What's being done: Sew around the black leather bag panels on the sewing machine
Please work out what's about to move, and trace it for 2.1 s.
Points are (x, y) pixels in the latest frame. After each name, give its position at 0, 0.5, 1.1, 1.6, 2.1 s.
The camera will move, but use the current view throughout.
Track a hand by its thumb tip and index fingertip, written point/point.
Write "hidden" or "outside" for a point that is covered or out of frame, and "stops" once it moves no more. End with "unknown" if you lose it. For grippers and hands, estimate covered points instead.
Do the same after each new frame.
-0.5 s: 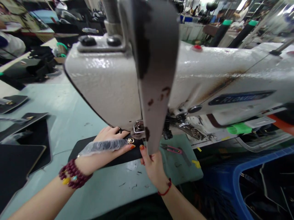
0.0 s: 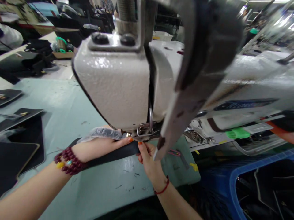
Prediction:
black leather panel with wrapped handle: (108, 149) (113, 141) (106, 148) (102, 148) (101, 147)
right hand: (139, 141)/(140, 158) (138, 139)/(138, 154) (139, 142)/(140, 155) (140, 142)/(140, 152) (140, 140)/(140, 151)

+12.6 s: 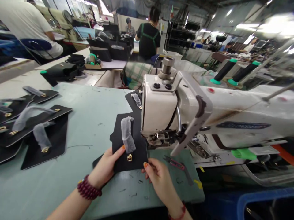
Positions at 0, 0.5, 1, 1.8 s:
black leather panel with wrapped handle: (129, 142) (131, 132) (131, 134) (129, 138)
right hand: (145, 163)/(143, 171) (148, 145)/(145, 159) (148, 145)/(145, 155) (147, 147)/(145, 156)

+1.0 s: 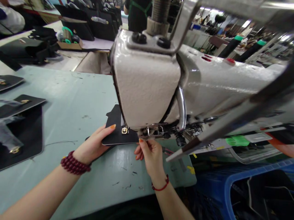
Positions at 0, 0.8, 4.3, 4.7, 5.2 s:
black leather panel with wrapped handle: (120, 127) (118, 131) (114, 141) (113, 141) (110, 153)
left hand: (118, 128)/(121, 129) (137, 138)/(131, 148) (140, 146)/(143, 142) (114, 154)/(116, 133) (130, 149)/(133, 135)
right hand: (141, 137)/(138, 148) (140, 140)/(138, 149) (148, 144)/(146, 152) (137, 139)/(141, 153) (140, 139)/(142, 152)

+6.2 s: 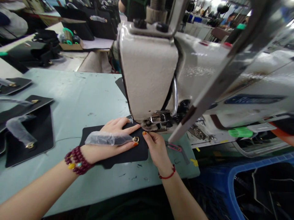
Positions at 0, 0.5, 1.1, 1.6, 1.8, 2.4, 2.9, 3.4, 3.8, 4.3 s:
black leather panel with wrapped handle: (99, 151) (99, 151) (99, 151) (99, 151) (99, 151) (111, 105) (81, 100) (117, 82) stops
black leather panel with wrapped handle: (116, 144) (117, 149) (117, 148) (117, 148) (123, 145) (123, 145) (123, 145) (123, 145) (124, 144) (112, 146)
pink thread snips: (175, 147) (175, 147) (175, 147) (175, 147) (170, 147) (170, 157) (125, 134) (172, 154) stops
left hand: (135, 140)/(139, 128) (136, 141)/(140, 128) (136, 141)/(139, 128) (133, 145)/(134, 129) (113, 179)/(122, 163) (106, 107)/(107, 111) (74, 114)/(75, 116) (121, 159)/(128, 160) (134, 143)/(134, 126) (132, 142)/(135, 129)
right hand: (144, 133)/(144, 145) (144, 133)/(144, 143) (145, 135)/(143, 146) (147, 135)/(148, 148) (166, 144)/(164, 143) (169, 158)/(165, 157) (129, 127)/(126, 134) (171, 155)/(169, 154) (148, 142)/(145, 149) (146, 142)/(145, 156)

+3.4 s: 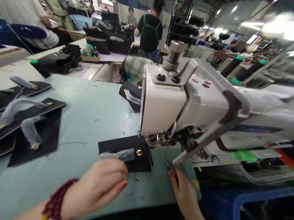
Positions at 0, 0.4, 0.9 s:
black leather panel with wrapped handle: (125, 154) (125, 154) (113, 156)
left hand: (122, 171)/(128, 173) (135, 155)/(136, 137) (134, 153)/(138, 140)
right hand: (171, 172)/(168, 170) (149, 155)/(145, 163) (147, 155)/(144, 170)

